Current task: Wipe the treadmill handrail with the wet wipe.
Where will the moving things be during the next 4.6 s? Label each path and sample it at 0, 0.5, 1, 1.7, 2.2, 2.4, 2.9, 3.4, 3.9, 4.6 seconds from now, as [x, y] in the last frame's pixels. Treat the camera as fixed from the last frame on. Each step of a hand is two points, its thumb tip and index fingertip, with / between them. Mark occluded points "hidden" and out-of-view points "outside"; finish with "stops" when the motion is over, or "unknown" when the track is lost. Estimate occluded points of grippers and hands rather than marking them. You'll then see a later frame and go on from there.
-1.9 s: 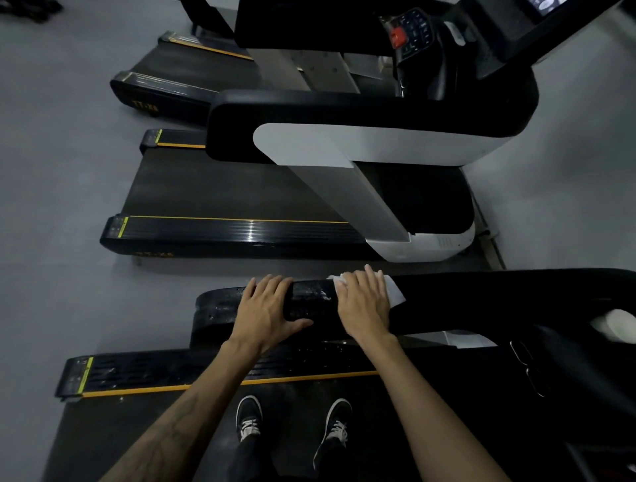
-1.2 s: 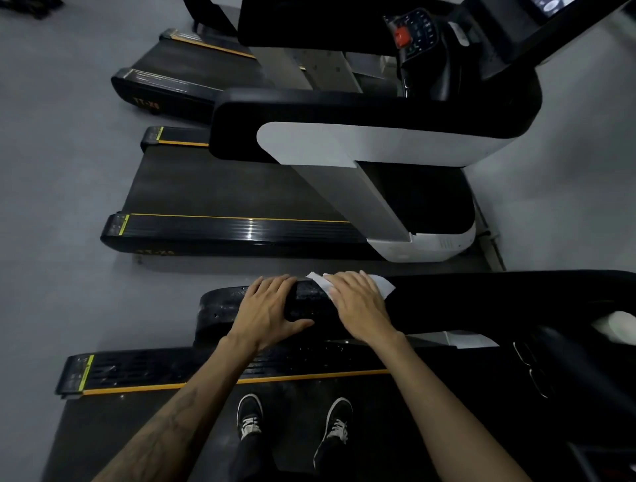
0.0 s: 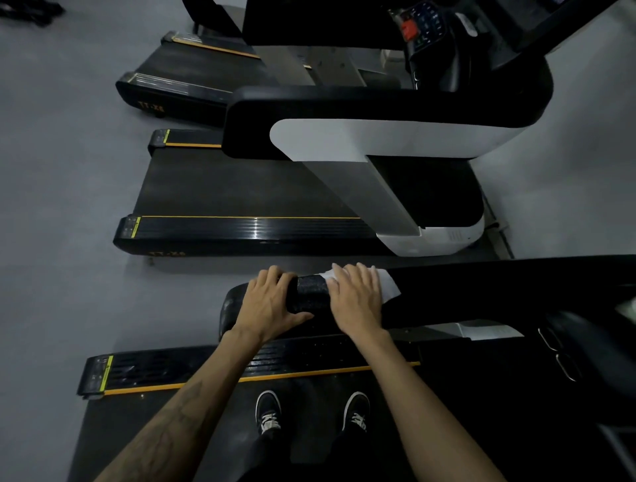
white wet wipe: [362, 283] [351, 288] [341, 289] [351, 287] [344, 289] [341, 291] [338, 290] [340, 288] [326, 287] [305, 287]
left hand: [311, 314]/[295, 276] [311, 314]/[293, 276] [311, 314]/[294, 277] [299, 317]/[287, 275] [285, 316]/[266, 278] [281, 316]/[265, 279] [280, 318]/[264, 279] [280, 317]/[264, 277] [275, 318]/[262, 275] [266, 321]/[246, 280]
right hand: [334, 277]/[337, 266] [324, 288]/[331, 266] [323, 304]/[318, 278] [333, 291]/[341, 271] [326, 294]/[333, 272] [329, 308]/[328, 282] [330, 303]/[332, 278] [331, 302]/[335, 279] [316, 304]/[318, 281] [280, 290]/[275, 276]

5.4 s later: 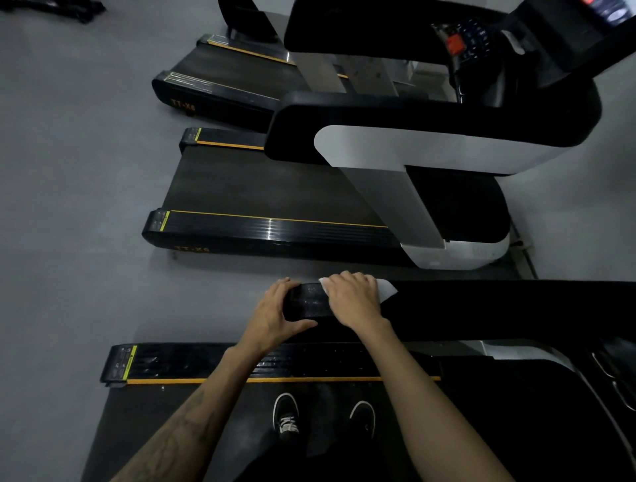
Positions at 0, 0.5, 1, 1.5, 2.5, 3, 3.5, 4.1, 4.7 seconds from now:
white wet wipe: [362, 288] [352, 289] [341, 298] [329, 299] [303, 299] [294, 305] [286, 306] [281, 310] [274, 313]
left hand: [316, 323]/[299, 288] [316, 324]/[296, 286] [313, 326]/[296, 285] [305, 329]/[288, 283] [253, 313]/[262, 288] [300, 326]/[292, 301] [289, 310]/[283, 295] [284, 313]/[276, 296] [278, 306]/[272, 291]
right hand: [326, 280]/[328, 282] [320, 287]/[317, 278] [312, 306]/[311, 283] [303, 309]/[302, 286] [291, 327]/[276, 306] [325, 295]/[315, 283] [315, 301]/[310, 282] [303, 302]/[299, 281] [301, 303]/[298, 282]

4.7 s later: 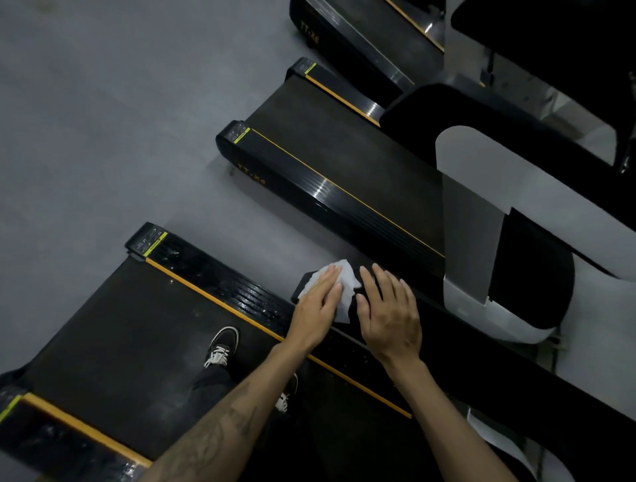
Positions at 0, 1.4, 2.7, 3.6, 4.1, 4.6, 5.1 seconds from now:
white wet wipe: [331, 287] [317, 291] [307, 284] [363, 293] [375, 307] [377, 312] [352, 312]
left hand: [340, 284]/[338, 264] [328, 291]/[324, 274] [311, 281]/[310, 280] [361, 295]/[365, 278] [354, 310]/[378, 296] [371, 290]/[383, 285] [350, 292]/[370, 296]
right hand: [365, 293]/[369, 270] [355, 289]/[361, 265] [355, 288]/[361, 264] [381, 308]/[378, 305] [392, 328]/[410, 323] [339, 304]/[374, 306] [340, 292]/[371, 320]

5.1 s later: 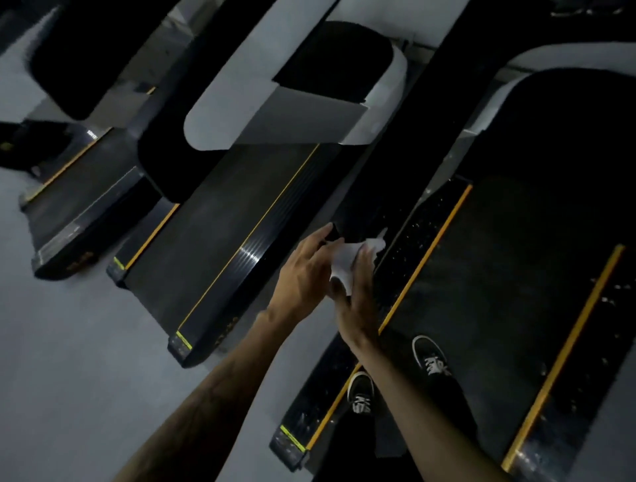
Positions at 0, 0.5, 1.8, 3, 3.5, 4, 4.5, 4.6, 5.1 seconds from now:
white wet wipe: [353, 261] [357, 270] [364, 269] [358, 287] [356, 290] [360, 282] [366, 280] [367, 283] [356, 295]
left hand: [333, 262]/[340, 240] [344, 234]/[357, 216] [365, 215]/[377, 193] [359, 221]/[377, 194] stops
right hand: [330, 276]/[362, 242] [346, 273]/[368, 252] [344, 282]/[372, 251] [350, 293]/[365, 280] [352, 294]/[369, 274] [348, 285]/[371, 270] [348, 290]/[376, 269] [352, 291]/[377, 272] [348, 297]/[370, 286]

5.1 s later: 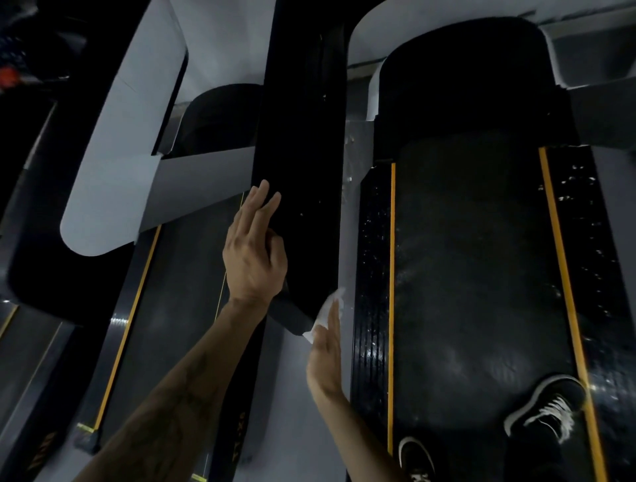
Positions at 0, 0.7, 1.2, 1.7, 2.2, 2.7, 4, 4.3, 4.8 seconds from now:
white wet wipe: [325, 314] [335, 266] [334, 257] [334, 262] [335, 263] [335, 250] [333, 212] [326, 232] [324, 227]
right hand: [318, 321]/[335, 295] [327, 270]/[338, 255] [324, 267]/[327, 255] [325, 278]/[331, 258] [326, 273]/[332, 253] [325, 261]/[334, 242] [315, 221]/[329, 206] [309, 253]/[320, 227] [306, 247]/[317, 222]

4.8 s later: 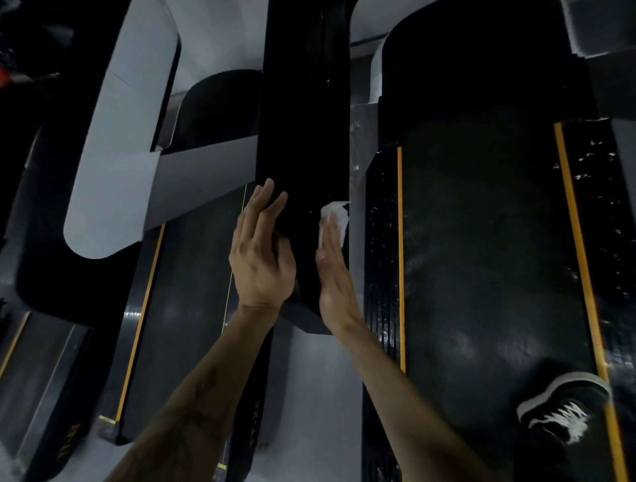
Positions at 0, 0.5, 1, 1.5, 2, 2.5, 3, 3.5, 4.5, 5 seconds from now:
white wet wipe: [334, 224] [324, 217] [318, 195] [326, 181] [333, 162] [345, 184] [347, 191] [347, 198] [351, 191] [353, 166]
left hand: [276, 235]/[283, 195] [272, 233]/[282, 196] [273, 228]/[280, 193] [279, 204]/[279, 193] [296, 150]/[285, 123] [300, 151]/[290, 125] [301, 150]/[292, 124] [301, 152]/[293, 129] [303, 147]/[295, 132] [304, 129]/[296, 99]
right hand: [317, 246]/[327, 218] [307, 248]/[314, 215] [300, 227]/[307, 192] [312, 203]/[318, 176] [317, 188]/[326, 161] [329, 203]/[340, 180] [326, 209]/[340, 186] [328, 218]/[340, 196] [335, 211]/[344, 193] [341, 176]/[347, 165]

